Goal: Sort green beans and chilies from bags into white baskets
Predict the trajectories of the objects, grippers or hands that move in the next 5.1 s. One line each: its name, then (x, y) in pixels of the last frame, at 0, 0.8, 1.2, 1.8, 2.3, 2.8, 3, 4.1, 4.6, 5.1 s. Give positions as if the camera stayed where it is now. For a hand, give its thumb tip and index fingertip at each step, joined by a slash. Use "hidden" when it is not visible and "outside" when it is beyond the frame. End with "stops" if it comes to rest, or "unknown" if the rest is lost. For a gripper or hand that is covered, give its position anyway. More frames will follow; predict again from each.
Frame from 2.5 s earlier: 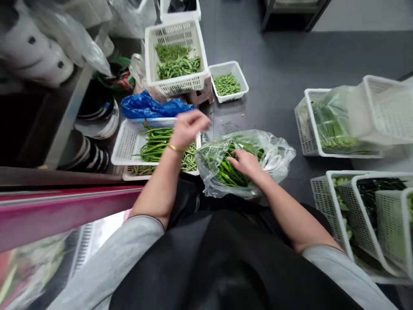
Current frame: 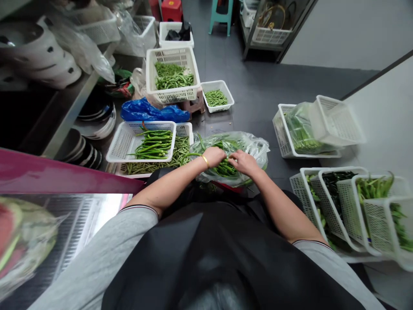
bunch of long green chilies: (225, 160) (218, 142) (222, 155) (185, 125) (219, 154) (222, 157) (222, 153) (211, 143) (218, 143) (216, 140)
left hand: (221, 159)/(221, 161) (219, 149)/(217, 144) (218, 159)/(218, 159) (198, 125)/(194, 118) (220, 158)/(221, 155) (221, 164)/(221, 158) (223, 163)/(223, 157) (220, 147)/(217, 141) (219, 150)/(218, 146) (220, 148)/(217, 141)
right hand: (230, 159)/(231, 158) (218, 174)/(219, 171) (224, 159)/(225, 165) (214, 161)/(216, 160) (227, 162)/(228, 162) (226, 161)/(228, 165) (225, 157)/(233, 162) (228, 143)/(225, 139) (223, 148)/(222, 148) (226, 142)/(233, 153)

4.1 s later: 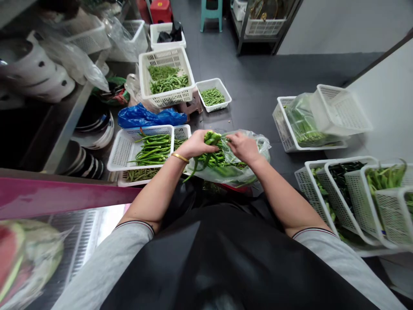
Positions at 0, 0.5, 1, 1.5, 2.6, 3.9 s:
bunch of long green chilies: (208, 146) (216, 145) (212, 143) (158, 134) (215, 153) (169, 135)
left hand: (218, 149)/(214, 143) (217, 153)/(216, 148) (217, 151)/(214, 144) (157, 124)/(162, 115) (211, 160)/(215, 151) (163, 120)/(164, 112)
right hand: (226, 144)/(223, 140) (221, 149)/(220, 150) (223, 144)/(231, 154) (216, 151)/(219, 148) (236, 185)/(234, 185) (231, 164)/(231, 166)

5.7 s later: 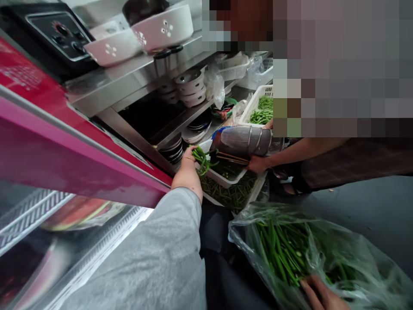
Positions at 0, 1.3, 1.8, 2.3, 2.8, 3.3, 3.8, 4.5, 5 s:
bunch of long green chilies: (201, 160) (217, 168) stops
bunch of long green chilies: hidden hidden hidden hidden hidden hidden hidden (304, 265) (289, 264)
clear plastic bag of chilies: (313, 258) (313, 258) (313, 258) (307, 262) (317, 281) (317, 287) stops
left hand: (198, 148)/(199, 146) (208, 151)/(211, 150) unknown

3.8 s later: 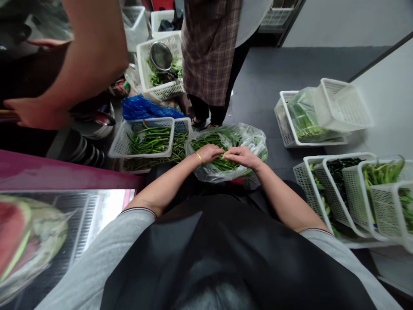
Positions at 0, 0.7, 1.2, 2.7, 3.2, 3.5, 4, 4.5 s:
bunch of long green chilies: hidden (221, 149) (219, 158) (223, 143) (206, 180) (216, 162) (215, 160) (206, 183)
left hand: (220, 156)/(224, 157) (217, 149)/(222, 147) (217, 155)/(220, 155) (216, 142)/(223, 138) (203, 177)/(205, 179) (211, 158)/(216, 159) (209, 160)/(216, 159) (206, 181)/(206, 184)
right hand: (226, 156)/(224, 159) (225, 150)/(231, 156) (232, 170)/(235, 168) (217, 172)/(219, 170) (215, 170)/(218, 173) (220, 162)/(221, 163) (227, 159)/(227, 161) (217, 166)/(218, 165)

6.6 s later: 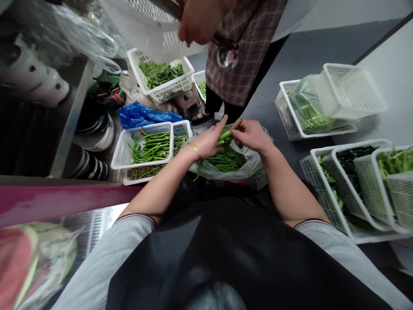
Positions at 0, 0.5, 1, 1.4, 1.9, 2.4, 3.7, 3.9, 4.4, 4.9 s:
bunch of long green chilies: (221, 139) (217, 140) (195, 137) (218, 138) (208, 157) (204, 164) (191, 176) (197, 175) (221, 157) (217, 156)
left hand: (221, 149)/(226, 117) (230, 144)/(226, 131) (214, 135)/(209, 118) (229, 147)/(236, 109) (219, 148)/(231, 132) (214, 153)/(226, 133) (207, 186)/(212, 185) (209, 178)/(214, 177) (222, 161)/(224, 157) (219, 163)/(220, 157)
right hand: (228, 133)/(230, 135) (227, 122)/(226, 125) (240, 152)/(240, 146) (233, 164)/(234, 158) (221, 126)/(219, 127) (222, 150)/(219, 146) (235, 159)/(236, 158) (233, 159)/(233, 155) (228, 162)/(231, 162) (230, 154)/(228, 157)

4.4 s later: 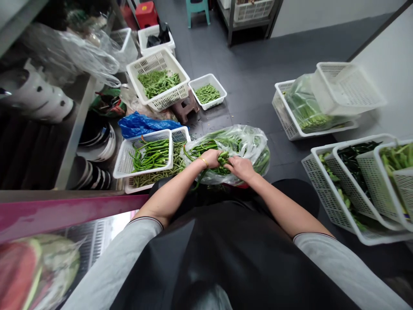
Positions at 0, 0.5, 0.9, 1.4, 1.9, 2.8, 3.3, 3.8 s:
bunch of long green chilies: (218, 161) (215, 160) (215, 156) (214, 156) (213, 160) (219, 162) (217, 161) (190, 149)
left hand: (219, 165)/(221, 161) (217, 167)/(218, 161) (216, 162)/(216, 159) (216, 163)/(215, 160) (216, 166)/(217, 161) (218, 167)/(221, 162) (219, 169)/(220, 163) (199, 148)/(197, 140)
right hand: (226, 165)/(229, 165) (227, 157)/(225, 160) (226, 158)/(225, 157) (225, 162)/(224, 161) (221, 157)/(229, 162) (229, 165)/(232, 167) (225, 160)/(229, 168) (225, 179)/(224, 169)

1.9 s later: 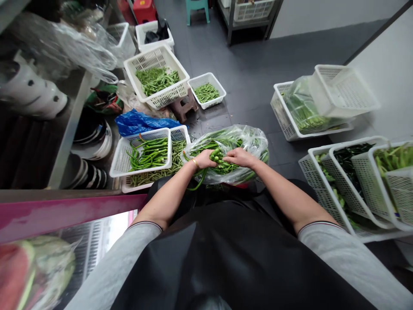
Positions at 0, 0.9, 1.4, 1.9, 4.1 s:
bunch of long green chilies: (214, 159) (219, 161) (217, 160) (191, 148) (144, 152)
left hand: (217, 165)/(217, 160) (219, 166)/(222, 161) (220, 168)/(221, 162) (201, 146)/(198, 138) unknown
right hand: (222, 156)/(229, 162) (229, 164)/(232, 166) (226, 160)/(229, 167) (225, 178)/(224, 168) (223, 179)/(222, 167)

